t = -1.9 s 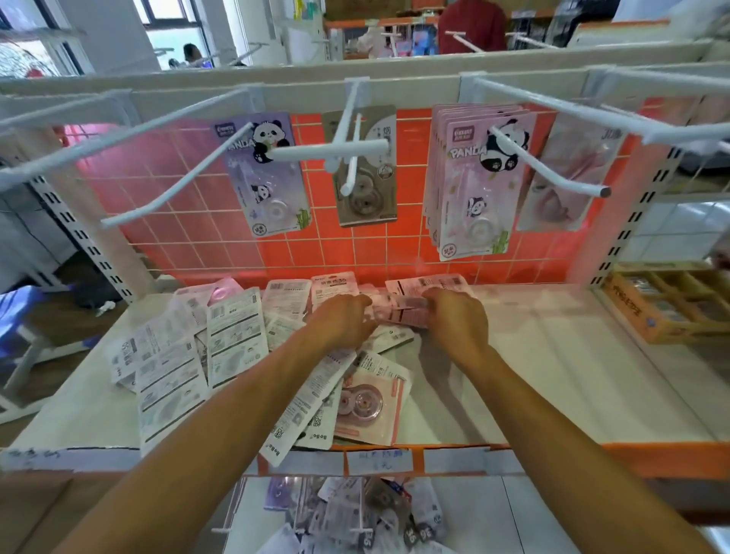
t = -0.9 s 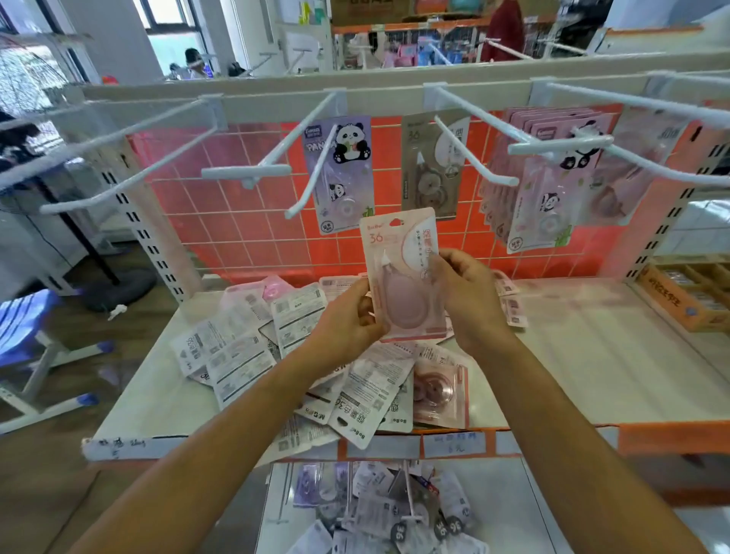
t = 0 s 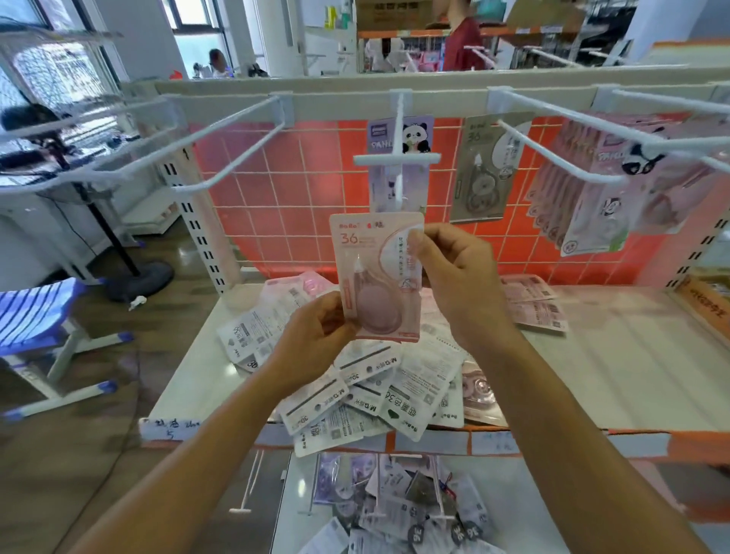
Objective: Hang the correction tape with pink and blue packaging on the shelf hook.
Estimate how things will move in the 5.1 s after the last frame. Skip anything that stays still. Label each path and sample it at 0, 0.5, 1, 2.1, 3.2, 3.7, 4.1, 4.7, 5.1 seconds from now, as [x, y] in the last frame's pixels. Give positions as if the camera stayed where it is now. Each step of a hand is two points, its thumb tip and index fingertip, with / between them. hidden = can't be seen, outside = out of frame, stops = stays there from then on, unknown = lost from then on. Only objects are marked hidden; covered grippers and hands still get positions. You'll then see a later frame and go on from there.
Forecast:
pink correction tape pack: [379, 276] [269, 275] [206, 262] [293, 173] stops
blue correction tape pack: [365, 352] [365, 352] [365, 352] [365, 352] [356, 327] [391, 307] [394, 288] [366, 301] [292, 304]
left hand: [359, 323]/[370, 307] [270, 329]/[282, 306] [220, 324]/[230, 296] [277, 210]/[279, 218] [328, 347]/[351, 322] [351, 317]/[365, 302] [363, 331]/[367, 325] [340, 355]/[351, 334] [279, 359]/[290, 337]
right hand: [411, 232]/[396, 239] [299, 220]/[284, 225] [236, 205]/[216, 206] [315, 130]/[314, 138] [385, 372]/[362, 331] [427, 295]/[414, 285] [434, 262]/[424, 258] [409, 261]/[395, 256] [328, 261]/[316, 258]

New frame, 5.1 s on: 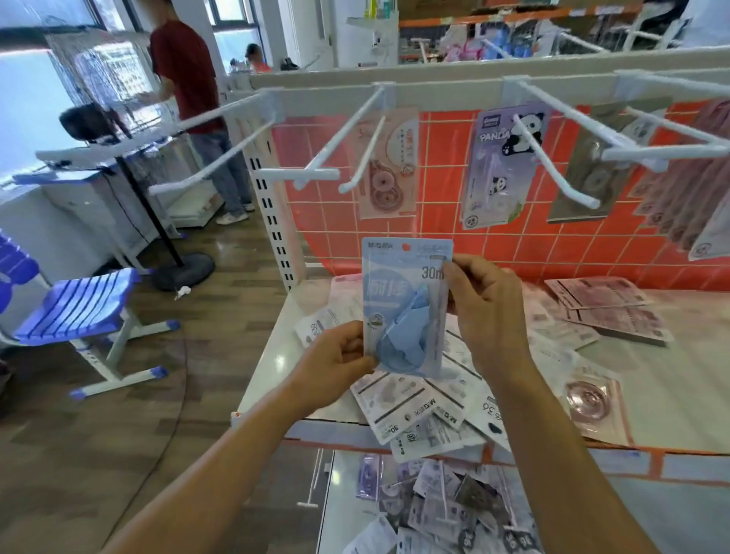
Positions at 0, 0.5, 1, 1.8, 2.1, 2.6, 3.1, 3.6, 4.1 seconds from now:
blue correction tape pack: [405, 306] [263, 302] [88, 274] [198, 212] [243, 176] stops
blue correction tape pack: [390, 400] [390, 400] [390, 400] [390, 400] [390, 400] [390, 400] [385, 403] [389, 375] [371, 317]
left hand: [375, 361]/[389, 338] [279, 356]/[286, 331] [215, 331]/[217, 305] [246, 267]/[250, 257] [267, 224]/[268, 232] [283, 248]/[274, 247] [333, 364]/[353, 324] [347, 374]/[365, 353] [336, 325]/[339, 334]
right hand: [446, 261]/[429, 258] [323, 250]/[304, 247] [227, 204]/[210, 199] [286, 162]/[280, 167] [311, 137]/[306, 150] [323, 189]/[323, 199] [360, 320]/[352, 312] [418, 360]/[385, 350] [437, 270]/[391, 287]

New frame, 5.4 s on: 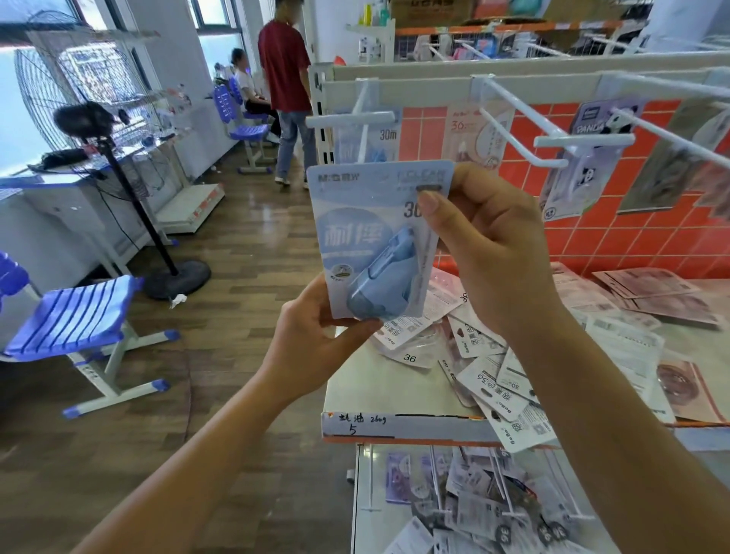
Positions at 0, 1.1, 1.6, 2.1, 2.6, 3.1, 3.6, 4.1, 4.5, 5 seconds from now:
blue correction tape pack: [378, 241] [366, 199] [370, 169] stops
pink correction tape pack: [420, 311] [420, 311] [420, 311] [420, 311] [407, 326] [416, 311] [462, 272] [534, 254] [587, 235] [579, 220]
left hand: [381, 323]/[362, 282] [375, 246]/[359, 243] [366, 206]/[351, 205] [365, 252]/[343, 245] [411, 360]/[393, 310] [390, 327]/[391, 303] [433, 330]/[433, 319] [468, 320]/[488, 312] [481, 313]/[505, 301] [466, 303]/[507, 284]
right hand: [423, 191]/[406, 178] [396, 147]/[387, 148] [390, 127]/[383, 135] [401, 197]/[399, 196] [401, 337]/[403, 323] [439, 309]/[423, 301] [477, 252]/[467, 253] [537, 224]/[525, 233] [591, 193]/[570, 209] [588, 179]/[579, 183]

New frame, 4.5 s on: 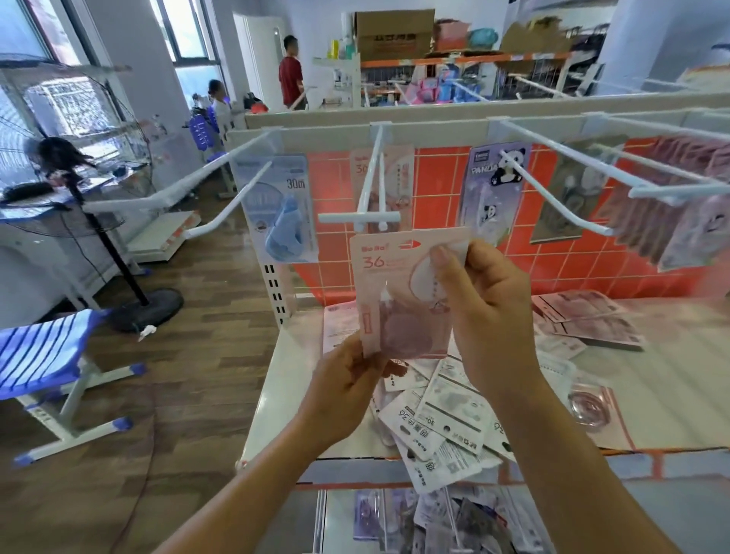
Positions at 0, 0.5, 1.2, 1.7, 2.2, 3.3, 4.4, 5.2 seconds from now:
pink correction tape pack: [407, 295] [392, 284] [384, 249] [383, 207] [384, 200] stops
blue correction tape pack: [456, 406] [456, 406] [456, 406] [456, 406] [456, 406] [473, 368] [421, 320] [264, 310]
left hand: [380, 354]/[396, 343] [360, 347]/[387, 329] [364, 311]/[374, 302] [365, 264]/[371, 257] [404, 330]/[390, 304] [439, 376]/[445, 345] [408, 392]/[401, 353] [270, 392]/[272, 349]
right hand: [434, 247]/[422, 261] [420, 236]/[407, 242] [405, 234]/[400, 247] [397, 209]/[400, 214] [422, 304]/[427, 289] [509, 384]/[491, 360] [461, 286]/[455, 284] [309, 300]/[301, 297]

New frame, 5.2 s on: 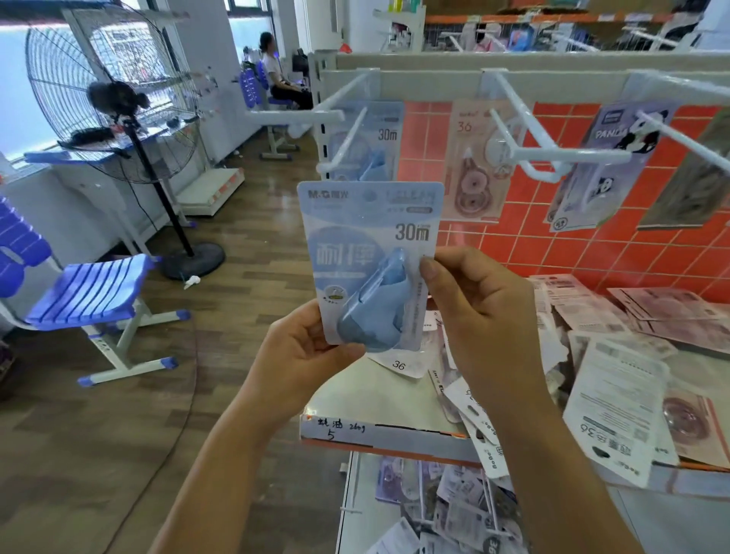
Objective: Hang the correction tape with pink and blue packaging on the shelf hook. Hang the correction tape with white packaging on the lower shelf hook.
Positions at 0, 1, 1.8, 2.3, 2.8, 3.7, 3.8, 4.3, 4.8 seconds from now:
blue correction tape pack: [372, 265] [356, 205] [364, 169] stops
white correction tape pack: [405, 356] [405, 356] [405, 356] [405, 356] [405, 359] [459, 341] [474, 344] [566, 353] [614, 335]
left hand: [362, 352]/[364, 309] [344, 272]/[340, 242] [365, 270]/[351, 268] [398, 360]/[393, 331] [387, 380]/[383, 344] [445, 395]/[424, 328] [451, 393]/[438, 336] [522, 387]/[536, 350] [629, 383]/[629, 373]
right hand: [424, 259]/[411, 255] [395, 237]/[389, 229] [406, 270]/[403, 260] [405, 370]/[404, 346] [427, 377]/[406, 371] [502, 339]/[504, 323] [510, 342]/[513, 324] [596, 366]/[612, 335] [662, 371]/[674, 339]

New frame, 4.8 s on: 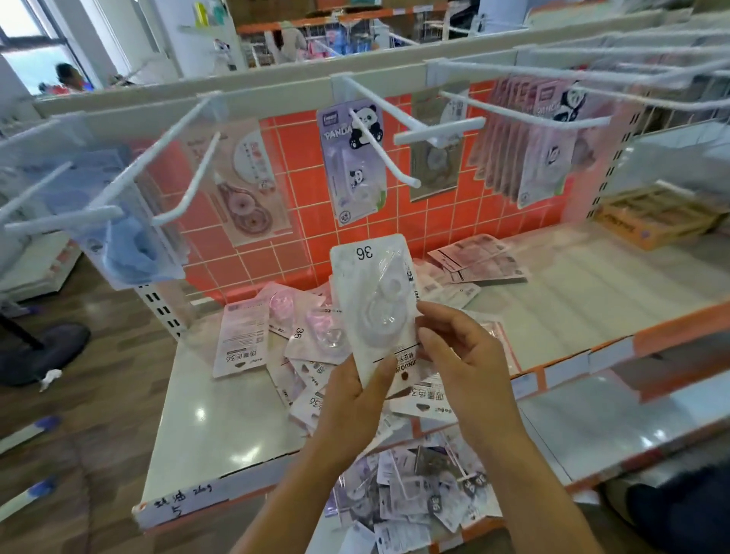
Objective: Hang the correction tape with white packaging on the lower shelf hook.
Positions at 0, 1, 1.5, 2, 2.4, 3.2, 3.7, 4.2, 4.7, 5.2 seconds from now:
white correction tape pack: [380, 313] [420, 324] [428, 324] [484, 341] [485, 502] outside outside outside outside [424, 550]
left hand: [396, 351]/[405, 338] [419, 344]/[394, 329] [412, 354]/[397, 331] [452, 391]/[443, 358] [429, 516]/[433, 485] outside/[432, 551] [426, 534]/[424, 525] [404, 552]/[407, 544] [398, 540]/[407, 537] [397, 534]/[407, 527]
right hand: [419, 330]/[414, 303] [483, 355]/[492, 329] [492, 338]/[495, 316] [504, 329]/[500, 318] [505, 409]/[507, 378] outside/[451, 544] [427, 534]/[426, 533] [423, 518]/[426, 535] [418, 499]/[415, 499] [417, 487]/[413, 491]

